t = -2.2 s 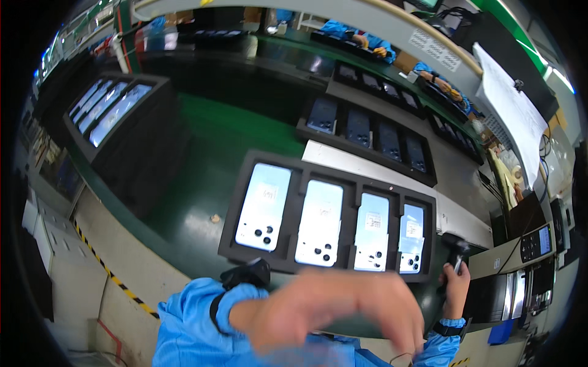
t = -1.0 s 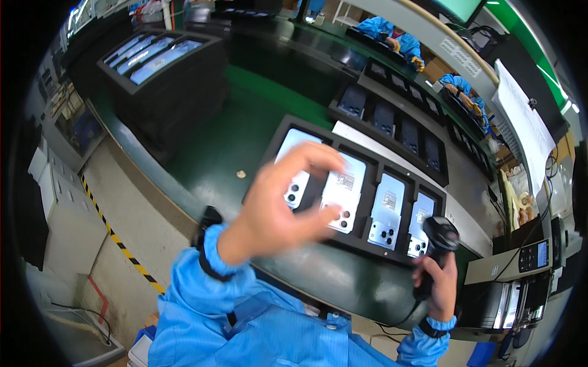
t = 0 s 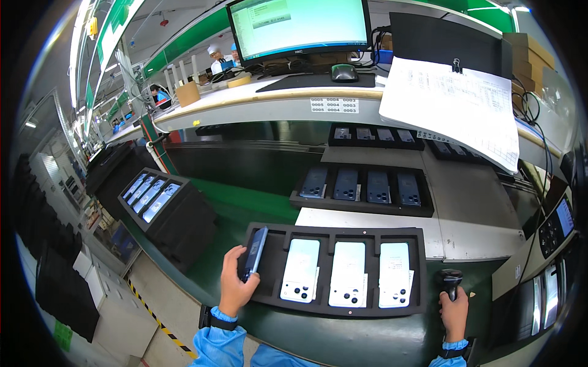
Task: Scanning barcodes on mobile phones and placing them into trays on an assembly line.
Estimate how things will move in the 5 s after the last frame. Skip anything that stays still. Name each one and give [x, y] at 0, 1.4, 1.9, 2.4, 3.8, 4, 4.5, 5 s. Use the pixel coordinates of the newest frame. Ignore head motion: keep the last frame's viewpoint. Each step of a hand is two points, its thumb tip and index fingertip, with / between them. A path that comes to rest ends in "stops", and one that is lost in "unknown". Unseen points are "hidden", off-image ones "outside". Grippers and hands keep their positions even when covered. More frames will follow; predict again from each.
black foam phone tray: [329, 272] [329, 272] [329, 272] [329, 272] [317, 267] [337, 226] [362, 182] [362, 182]
light blue smartphone: [255, 253] [266, 255] [270, 257] [273, 258] [314, 178] stops
white printed label: hidden [558, 271] hidden hidden [258, 274] [258, 274] hidden hidden
left hand: [254, 274]/[244, 250] [264, 276]/[248, 254] [265, 278]/[250, 256] [264, 278]/[249, 256] [221, 269]/[218, 255] [235, 229]/[234, 215] [299, 196]/[293, 181] [398, 246]/[401, 239]
right hand: [443, 293]/[446, 294] [559, 259]/[552, 254] unknown

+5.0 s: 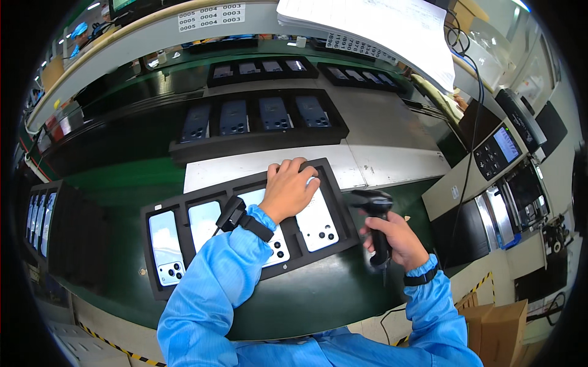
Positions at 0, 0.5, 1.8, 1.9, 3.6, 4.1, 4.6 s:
light blue smartphone: [315, 218] [310, 221] [316, 222] [316, 222] [316, 203] [319, 207] [307, 214]
left hand: [312, 183]/[313, 174] [321, 189]/[319, 178] [328, 176]/[318, 166] [328, 176]/[318, 166] [330, 175]/[320, 164] [330, 176]/[321, 165] [316, 178]/[307, 167]
right hand: [367, 218]/[362, 217] [359, 225]/[359, 224] [379, 214]/[381, 212] [379, 213]/[381, 212] [378, 212]/[383, 207] unknown

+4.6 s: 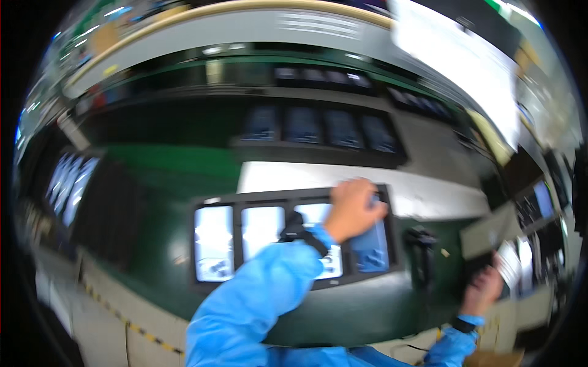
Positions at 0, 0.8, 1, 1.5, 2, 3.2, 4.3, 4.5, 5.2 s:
black barcode scanner: [421, 252] [433, 254] [404, 250] [371, 256] [426, 247] [429, 251] [429, 250] [435, 251] [435, 265]
left hand: [381, 206]/[374, 193] [374, 216]/[375, 197] [334, 209]/[332, 197] [337, 222]/[341, 208] [331, 216]/[328, 204] [328, 214]/[324, 203] [323, 213]/[320, 202] [325, 213]/[322, 202] [330, 212]/[327, 201]
right hand: [494, 263]/[496, 258] [425, 262]/[437, 250] [398, 256]/[397, 254] [365, 269]/[362, 271] [419, 257]/[426, 257] [422, 259]/[428, 257] [419, 258]/[429, 255] [426, 257]/[448, 245] [530, 245]/[525, 240]

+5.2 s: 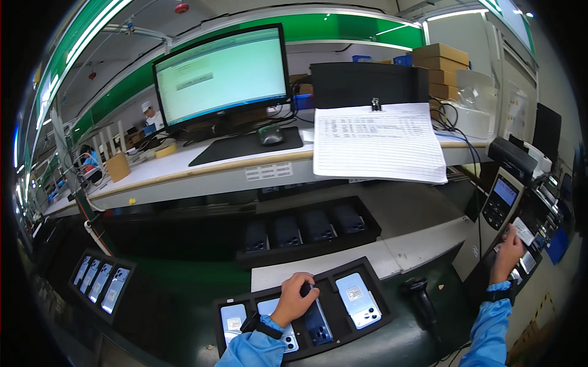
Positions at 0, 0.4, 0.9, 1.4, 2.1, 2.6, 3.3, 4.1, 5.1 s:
black barcode scanner: [420, 298] [411, 296] [399, 293] [371, 304] [291, 323] [395, 301] [407, 285] [404, 286] [402, 295]
light blue smartphone: [315, 317] [316, 318] [330, 317] [326, 311] stops
white printed label: [523, 231] [404, 289] hidden hidden hidden hidden hidden hidden hidden
left hand: [316, 291]/[310, 284] [318, 291]/[313, 284] [335, 294]/[329, 283] [281, 300]/[280, 296] [282, 301]/[282, 297] [293, 301]/[286, 297] [286, 296]/[280, 292] stops
right hand: [511, 227]/[506, 225] [409, 303]/[404, 310] [395, 297]/[402, 285] [370, 303]/[379, 277] [293, 339]/[302, 309] [402, 303]/[411, 277] [416, 287]/[424, 266] [417, 287]/[425, 266] [415, 283]/[429, 264]

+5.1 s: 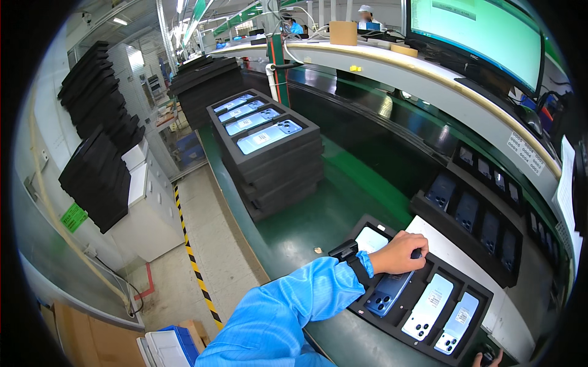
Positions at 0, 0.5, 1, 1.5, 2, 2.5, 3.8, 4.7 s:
black barcode scanner: [487, 355] [481, 359] [481, 359] [481, 359] [482, 360] [374, 274] [482, 355] [481, 356]
light blue smartphone: [390, 288] [391, 286] [394, 290] [388, 284] [392, 289] [403, 291] stops
light blue smartphone: [370, 241] [370, 241] [370, 241] [370, 241] [370, 241] [370, 241] [374, 271] [372, 266]
white printed label: hidden hidden hidden [398, 295] [410, 304] stops
left hand: [420, 261]/[419, 256] [422, 260]/[421, 255] [424, 262]/[422, 256] [420, 259]/[418, 254] [415, 257]/[420, 246] [366, 225]/[369, 217] [390, 262]/[399, 234] [382, 249]/[388, 236]

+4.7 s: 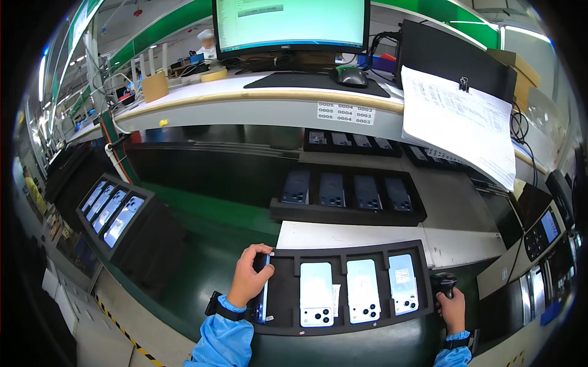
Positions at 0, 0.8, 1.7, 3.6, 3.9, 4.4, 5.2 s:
black foam phone tray: [340, 291] [340, 291] [340, 291] [344, 183] [364, 179] [351, 179] [351, 179]
black foam phone tray: [110, 211] [110, 211] [110, 211] [110, 211] [110, 211] [110, 211] [93, 262]
light blue smartphone: [264, 289] [265, 286] [263, 288] [299, 177] stops
left hand: [271, 266]/[269, 252] [258, 264]/[261, 251] [266, 265]/[268, 252] [265, 173]/[267, 168] [249, 235]/[242, 226] [121, 243]/[113, 243] [110, 325]/[107, 305]
right hand: [440, 295]/[442, 295] [456, 290]/[475, 278] [538, 274]/[534, 269] [417, 196]/[419, 193] [416, 197]/[421, 193] [175, 199]/[184, 186] [140, 330]/[139, 320]

